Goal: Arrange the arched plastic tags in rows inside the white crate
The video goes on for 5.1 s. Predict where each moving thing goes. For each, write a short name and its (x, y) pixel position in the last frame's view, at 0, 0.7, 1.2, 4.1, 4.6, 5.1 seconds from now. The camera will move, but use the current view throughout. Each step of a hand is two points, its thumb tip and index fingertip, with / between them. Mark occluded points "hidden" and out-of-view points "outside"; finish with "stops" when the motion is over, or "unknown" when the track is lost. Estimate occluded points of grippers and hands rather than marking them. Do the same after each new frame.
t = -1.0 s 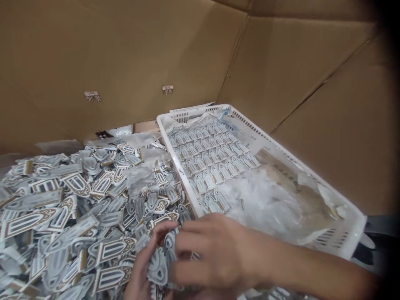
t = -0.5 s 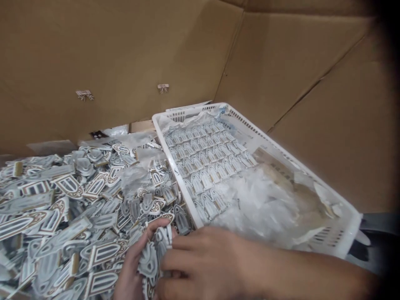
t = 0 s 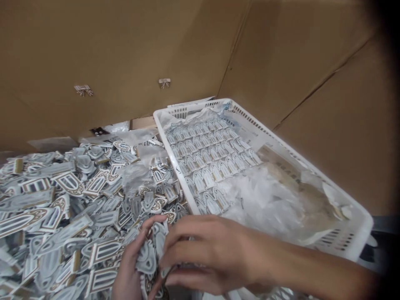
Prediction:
bunch of arched plastic tags: (152, 253) (150, 250) (159, 256) hidden hidden hidden
white arched plastic tag: (164, 260) (230, 167) (231, 188) (236, 188) stops
left hand: (157, 237)/(153, 224) (145, 223)/(155, 213) (158, 230)/(169, 221) unknown
right hand: (170, 295)/(164, 269) (231, 173)/(220, 155) (235, 190)/(225, 180) (249, 191)/(249, 188) (244, 195)/(247, 186) (240, 190)/(247, 188)

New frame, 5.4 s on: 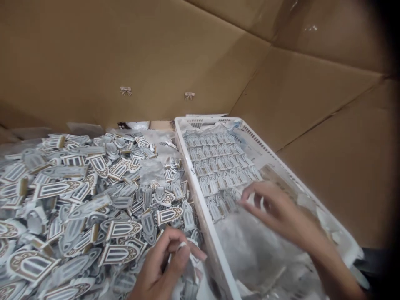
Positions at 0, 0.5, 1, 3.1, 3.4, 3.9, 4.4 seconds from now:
bunch of arched plastic tags: (175, 257) (174, 263) (166, 241) hidden hidden hidden hidden
white arched plastic tag: (184, 248) (199, 257) (255, 183) hidden hidden (254, 191) (254, 191)
white arched plastic tag: hidden hidden hidden (303, 243) (267, 180) (263, 186) (260, 186)
left hand: (186, 238)/(189, 249) (203, 259)/(193, 254) (180, 226)/(176, 233) (167, 224)/(176, 228) (161, 220)/(167, 220) (162, 224)/(165, 221) (181, 229)/(180, 218)
right hand: (239, 202)/(241, 202) (207, 274)/(209, 259) (253, 181)/(257, 182) (294, 225)/(282, 210) (260, 180)/(264, 183) (255, 188)/(254, 184) (256, 186)/(253, 185)

